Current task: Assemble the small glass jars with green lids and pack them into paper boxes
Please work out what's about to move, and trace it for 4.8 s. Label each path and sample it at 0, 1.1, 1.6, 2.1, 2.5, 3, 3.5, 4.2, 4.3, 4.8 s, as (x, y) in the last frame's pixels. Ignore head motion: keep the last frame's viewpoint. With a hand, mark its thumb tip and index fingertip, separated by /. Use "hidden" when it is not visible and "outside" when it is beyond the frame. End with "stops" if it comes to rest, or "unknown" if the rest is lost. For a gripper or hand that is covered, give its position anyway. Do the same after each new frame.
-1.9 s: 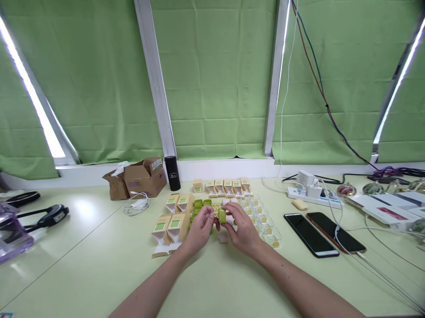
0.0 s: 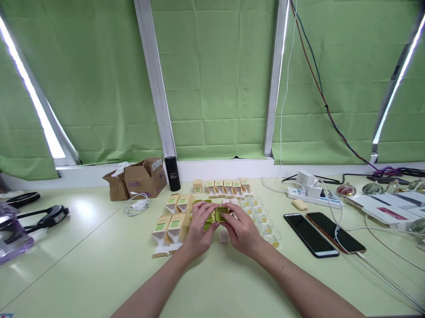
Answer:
green square lid: (220, 215) (223, 211) (222, 217) (219, 214) (207, 207) (208, 205) (208, 205) (216, 212) (217, 213) (218, 216)
white inner cap: (224, 237) (224, 237) (224, 237) (224, 237) (224, 237) (222, 237) (222, 222) (226, 212) stops
left hand: (217, 220)/(220, 206) (215, 219)/(218, 204) (214, 221)/(223, 209) (219, 220)/(217, 207) (214, 212)/(211, 200) (210, 211)/(207, 197) (212, 212)/(207, 198) (220, 221)/(218, 205) (221, 222)/(219, 206) (220, 225)/(221, 208)
right hand: (227, 221)/(217, 216) (227, 217)/(222, 212) (228, 209)/(222, 220) (228, 209)/(224, 222) (227, 230)/(221, 224) (225, 243)/(222, 238) (222, 222)/(221, 222) (226, 210)/(226, 210) (226, 210)/(225, 211) (224, 211)/(225, 214)

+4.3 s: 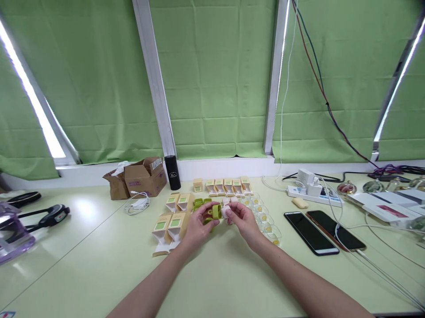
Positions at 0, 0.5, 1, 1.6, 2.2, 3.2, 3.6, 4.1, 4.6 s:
white inner cap: (226, 211) (225, 213) (226, 214) (222, 210) (220, 215) stops
left hand: (221, 221)/(219, 204) (220, 223)/(221, 207) (224, 224)/(220, 210) (218, 211)/(219, 201) (217, 210)/(225, 209) (219, 213)/(221, 207) stops
right hand: (226, 209)/(225, 209) (224, 210)/(225, 213) (224, 210)/(224, 214) (228, 206)/(226, 215) (224, 219)/(218, 209) (224, 220)/(216, 211) (223, 220)/(216, 209) (223, 221)/(215, 209) (222, 222)/(217, 205)

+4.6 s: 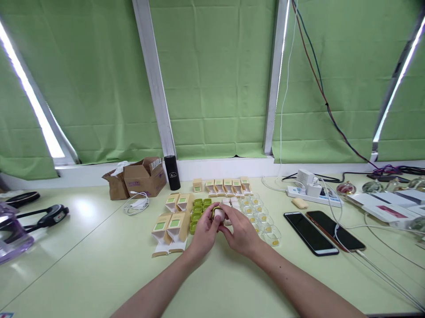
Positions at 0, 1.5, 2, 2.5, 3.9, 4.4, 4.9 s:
green square lid: (215, 213) (218, 212) (218, 211) (207, 204) (199, 201) (201, 197) (207, 199)
white inner cap: (219, 215) hidden hidden (212, 205) (204, 201) (206, 197) (212, 201)
small glass jar: (274, 238) (274, 238) (274, 238) (274, 238) (223, 207) (225, 209) (222, 211)
left hand: (221, 214)/(221, 204) (218, 218)/(218, 202) (222, 216)/(219, 205) (206, 204)/(210, 206) (199, 200)/(201, 201) (202, 195)/(202, 197) (208, 199)/(210, 202)
right hand: (222, 223)/(217, 205) (223, 216)/(222, 216) (223, 212)/(226, 219) (226, 213)/(227, 218) (231, 204)/(228, 199) (222, 212)/(230, 199) (219, 218)/(227, 201)

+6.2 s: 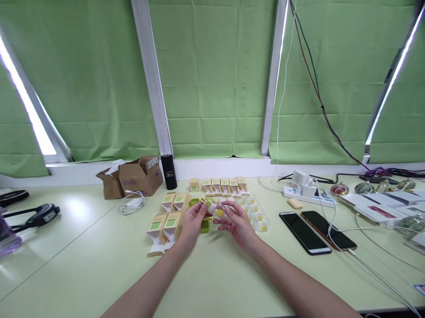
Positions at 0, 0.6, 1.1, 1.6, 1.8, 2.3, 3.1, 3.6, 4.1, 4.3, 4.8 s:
green square lid: (208, 205) (209, 206) (211, 209) (214, 211) (214, 210) (219, 207) (221, 207) (220, 207) (218, 211) (217, 212) (219, 224)
small glass jar: (220, 211) (219, 212) (217, 214) (217, 215) (217, 214) (219, 213) (221, 210) (221, 210) (222, 208) (222, 212) (219, 230)
right hand: (225, 207)/(223, 205) (232, 203)/(221, 205) (221, 212)/(221, 206) (215, 219)/(218, 206) (216, 217)/(218, 205) (221, 212)/(222, 203) (226, 209)/(224, 202) (227, 209)/(225, 201) (221, 217)/(228, 199) (222, 217)/(228, 200) (235, 206)/(237, 197)

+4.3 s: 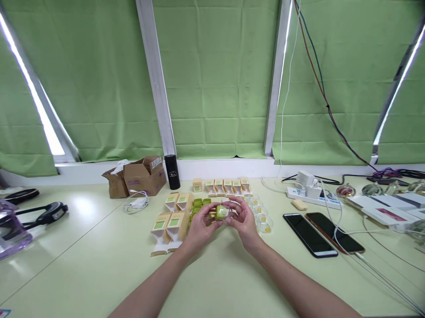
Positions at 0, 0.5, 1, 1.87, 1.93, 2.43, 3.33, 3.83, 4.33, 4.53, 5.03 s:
green square lid: (220, 212) (222, 224) (224, 232) stops
small glass jar: (225, 212) (223, 230) (224, 240) stops
tan paper box with green label: (209, 185) (209, 185) (209, 185) (209, 185) (209, 185) (210, 184) (207, 180) (216, 177) (235, 192) (233, 195) (227, 205)
left hand: (225, 221)/(220, 205) (225, 235)/(227, 220) (226, 243)/(229, 230) (208, 203)/(212, 195) (209, 201)/(213, 194) (218, 196)/(216, 200) (211, 185)/(211, 184) (209, 215)/(215, 198) (210, 239)/(222, 227) (206, 233)/(217, 226) (214, 211)/(217, 194)
right hand: (225, 218)/(231, 200) (238, 207)/(240, 198) (237, 210)/(238, 199) (235, 206)/(235, 200) (235, 206)/(235, 201) (235, 205)/(234, 202) (236, 204)/(234, 201) (229, 201)/(230, 198) (235, 195)/(233, 196) (234, 200)/(233, 194) (227, 213)/(228, 198)

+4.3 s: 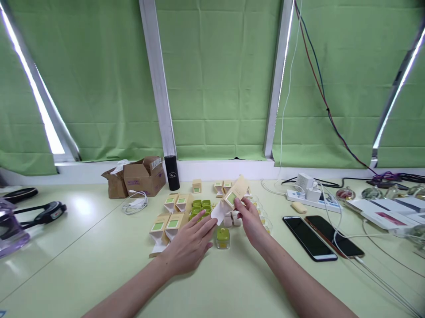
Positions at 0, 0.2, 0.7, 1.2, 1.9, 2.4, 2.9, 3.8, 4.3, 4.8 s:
tan paper box with green label: (234, 194) (233, 197) (226, 207) (212, 217) (200, 198) (214, 204) stops
left hand: (209, 241)/(221, 229) (205, 236)/(217, 229) (213, 213)/(216, 196) (206, 216)/(207, 212) (201, 209)/(199, 196) (209, 211)/(202, 202) (213, 219)/(209, 203) (213, 216)/(212, 205) (215, 217)/(214, 206) (217, 218)/(215, 208)
right hand: (235, 198)/(232, 198) (233, 202)/(233, 196) (226, 215)/(228, 200) (230, 217)/(230, 200) (231, 215)/(228, 201) (229, 215)/(218, 207) (230, 212)/(221, 205) (222, 222)/(218, 207) (222, 218)/(219, 208) (223, 216)/(220, 210)

